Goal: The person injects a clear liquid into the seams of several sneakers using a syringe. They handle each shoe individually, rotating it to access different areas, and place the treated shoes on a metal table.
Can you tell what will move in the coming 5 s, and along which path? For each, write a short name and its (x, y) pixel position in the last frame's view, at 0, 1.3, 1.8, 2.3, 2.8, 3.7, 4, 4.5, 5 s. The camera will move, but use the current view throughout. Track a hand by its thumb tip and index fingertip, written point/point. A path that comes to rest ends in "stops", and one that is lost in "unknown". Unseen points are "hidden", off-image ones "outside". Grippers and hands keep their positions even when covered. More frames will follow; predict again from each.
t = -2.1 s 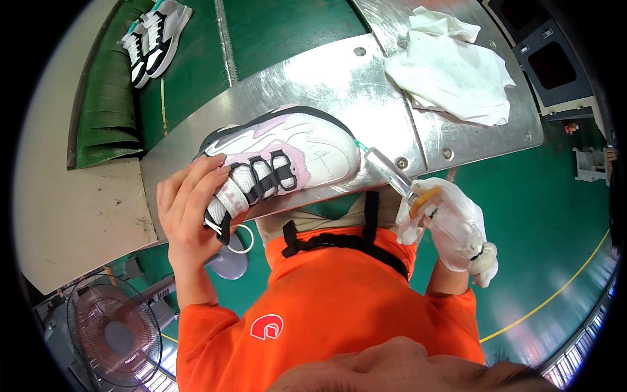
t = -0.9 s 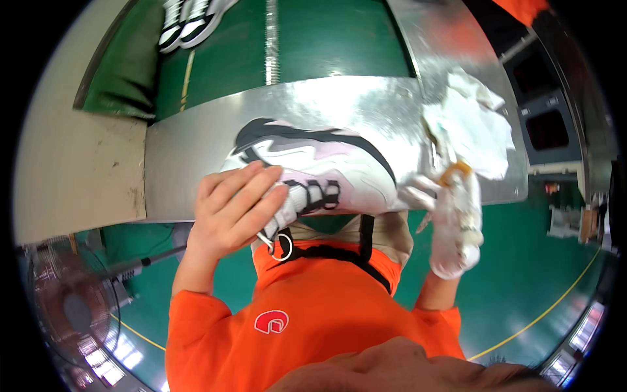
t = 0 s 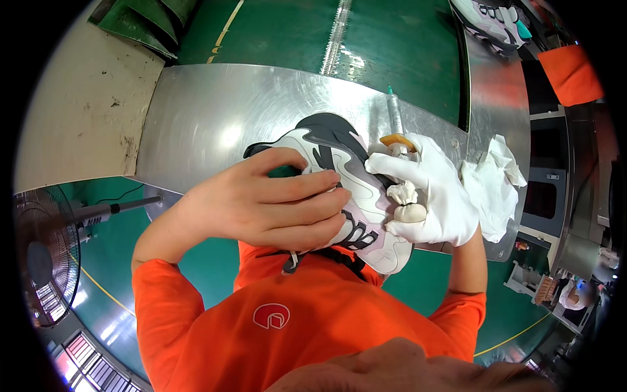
white and lilac sneaker: (345, 191) (360, 214) (397, 232) (437, 190) (398, 188) (400, 258) (396, 251) (390, 236) (348, 141)
clear syringe with teal tip: (397, 132) (403, 63) (473, 70) (486, 217) (482, 225) (491, 223) (486, 211) (486, 208) (426, 150)
left hand: (321, 212)/(331, 217) (314, 212)/(330, 208) (304, 203)/(327, 203) (332, 208)/(358, 125) (420, 145)/(410, 123) (436, 156)/(448, 106) (435, 151)/(451, 105) (426, 133)/(436, 86) (320, 35)/(345, 23)
right hand: (397, 225)/(381, 167) (375, 136)/(390, 118) (421, 116)/(439, 75) (450, 250)/(487, 205) (448, 258)/(481, 217) (475, 269)/(480, 212) (465, 252)/(475, 207) (467, 255)/(480, 203) (430, 184)/(438, 150)

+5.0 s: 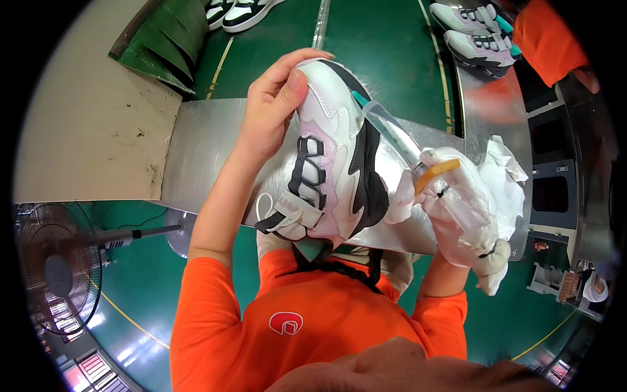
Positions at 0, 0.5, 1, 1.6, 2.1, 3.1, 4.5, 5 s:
white and lilac sneaker: (331, 157) (317, 146) (348, 64) (457, 4) outside hidden hidden hidden
white and lilac sneaker: hidden hidden hidden (467, 34) (456, 22) (351, 144) (344, 200) (350, 202)
clear syringe with teal tip: (416, 159) (406, 159) (478, 207) (473, 251) (479, 220) (468, 255) (440, 209) (475, 232)
left hand: (303, 71)/(326, 56) (287, 66)/(310, 58) outside (442, 9)/(427, 9) (444, 16)/(433, 17) (380, 223)/(389, 230) (314, 237)/(323, 235) (317, 233)/(332, 235)
right hand: (424, 190)/(429, 157) (407, 197)/(417, 150) (444, 235)/(480, 197) (451, 246)/(441, 248) (447, 237)/(473, 220) (434, 308)/(469, 251) (516, 283)/(492, 206) (454, 281)/(479, 227)

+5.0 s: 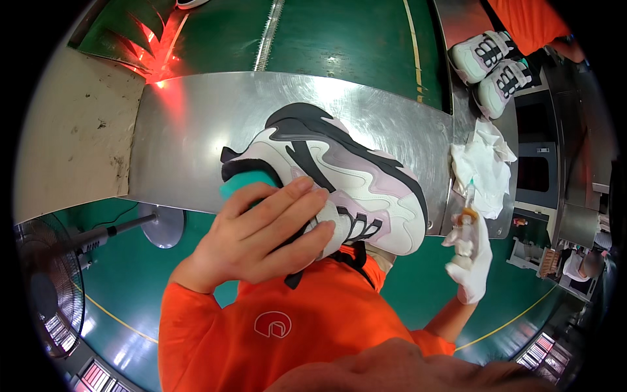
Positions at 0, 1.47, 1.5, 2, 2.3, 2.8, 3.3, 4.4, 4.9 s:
white and lilac sneaker: (335, 184) (352, 193) (349, 188) (333, 183) (331, 180) (331, 180) (335, 183) (342, 195) (353, 204)
clear syringe with teal tip: (467, 214) (483, 229) (476, 228) (431, 190) (424, 186) (425, 189) (434, 196) (454, 235) (461, 245)
left hand: (302, 225)/(321, 227) (314, 227)/(320, 206) (310, 225)/(320, 207) (306, 218)/(323, 217) (308, 217)/(327, 215) (306, 215)/(325, 216) (307, 220)/(323, 216) (306, 228)/(317, 213) (323, 250)/(324, 235)
right hand: (448, 266)/(469, 208) (474, 290)/(482, 234) (464, 280)/(477, 227) (461, 215)/(426, 183) (470, 213)/(423, 184) (470, 211)/(427, 180) (510, 248)/(455, 191) (510, 299)/(461, 225) (504, 300)/(461, 236)

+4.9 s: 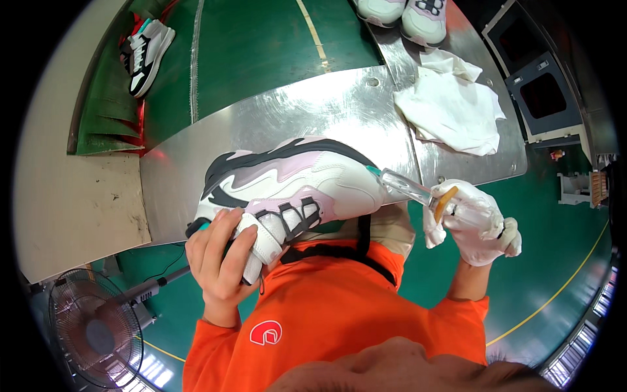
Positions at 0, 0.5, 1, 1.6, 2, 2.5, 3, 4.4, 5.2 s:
white and lilac sneaker: (289, 194) (291, 193) (290, 192) (288, 188) (298, 170) (297, 155) (300, 156) (229, 163) (255, 163)
clear syringe with teal tip: (427, 197) (430, 215) (429, 227) (408, 231) (391, 218) (374, 218) (372, 218) (204, 118) (383, 115)
left hand: (274, 244)/(251, 227) (277, 248)/(254, 235) (281, 246)/(260, 235) (280, 239)/(257, 221) (269, 206)/(248, 169) (262, 181)/(244, 131) (328, 149)/(334, 101) (157, 135)/(165, 106) (211, 218)/(186, 197)
right hand: (518, 256)/(431, 187) (490, 264)/(428, 198) (485, 285)/(430, 212) (433, 342)/(412, 225) (382, 317)/(392, 225) (358, 300)/(367, 233) (357, 296)/(368, 228) (269, 138)/(217, 110) (385, 204)/(418, 93)

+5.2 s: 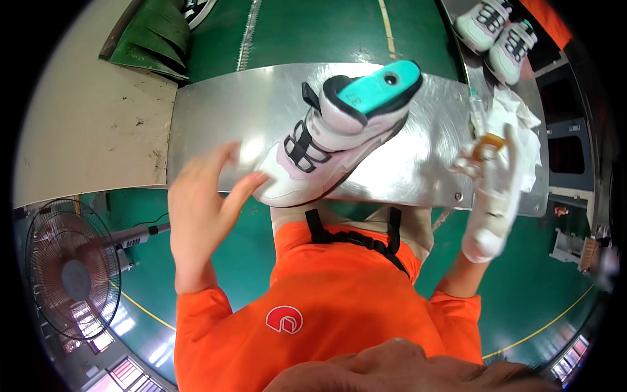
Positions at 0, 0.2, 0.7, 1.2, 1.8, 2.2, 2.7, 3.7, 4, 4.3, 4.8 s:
white and lilac sneaker: (333, 132) (340, 128) (337, 136) (335, 135) (325, 126) (327, 131) (335, 132) (314, 128) (309, 133) (319, 133) (322, 137)
clear syringe with teal tip: (483, 137) (441, 153) (426, 146) (420, 136) (424, 128) (412, 112) (447, 132) (465, 144) (461, 153) stops
left hand: (265, 179)/(236, 147) (350, 138)/(324, 98) (343, 115)/(327, 98) (343, 112)/(328, 95) (306, 88)/(312, 88) (324, 98)/(319, 90) (344, 110)/(331, 95) (289, 108)/(291, 96) (275, 116)/(281, 101) (293, 116)/(291, 103) (311, 114)/(302, 101)
right hand: (479, 214)/(503, 127) (396, 214)/(435, 151) (375, 196)/(390, 152) (375, 190)/(385, 145) (376, 186)/(390, 140) (380, 173)/(375, 131) (410, 197)/(416, 159) (420, 175)/(446, 147) (438, 172)/(473, 137) (401, 166)/(412, 127) (391, 154)/(372, 127)

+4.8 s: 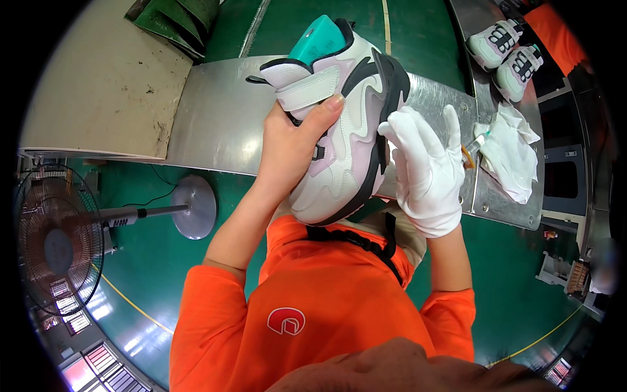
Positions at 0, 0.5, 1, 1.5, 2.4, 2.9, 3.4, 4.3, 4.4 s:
white and lilac sneaker: (341, 125) (342, 121) (340, 121) (335, 118) (317, 116) (312, 114) stops
left hand: (338, 99)/(326, 89) (335, 96)/(329, 88) (331, 96)/(325, 88) (323, 94)/(319, 85) (281, 103)/(291, 94) (288, 99)/(288, 90) (281, 96)/(282, 87) (282, 106)/(279, 94) (282, 106)/(278, 94)
right hand: (405, 149)/(395, 118) (417, 144)/(422, 112) (401, 137)/(396, 107) (440, 169)/(468, 141) (434, 194)/(464, 147) (432, 186)/(470, 148) (434, 175)/(481, 154) (435, 171)/(484, 149) (433, 171)/(483, 148)

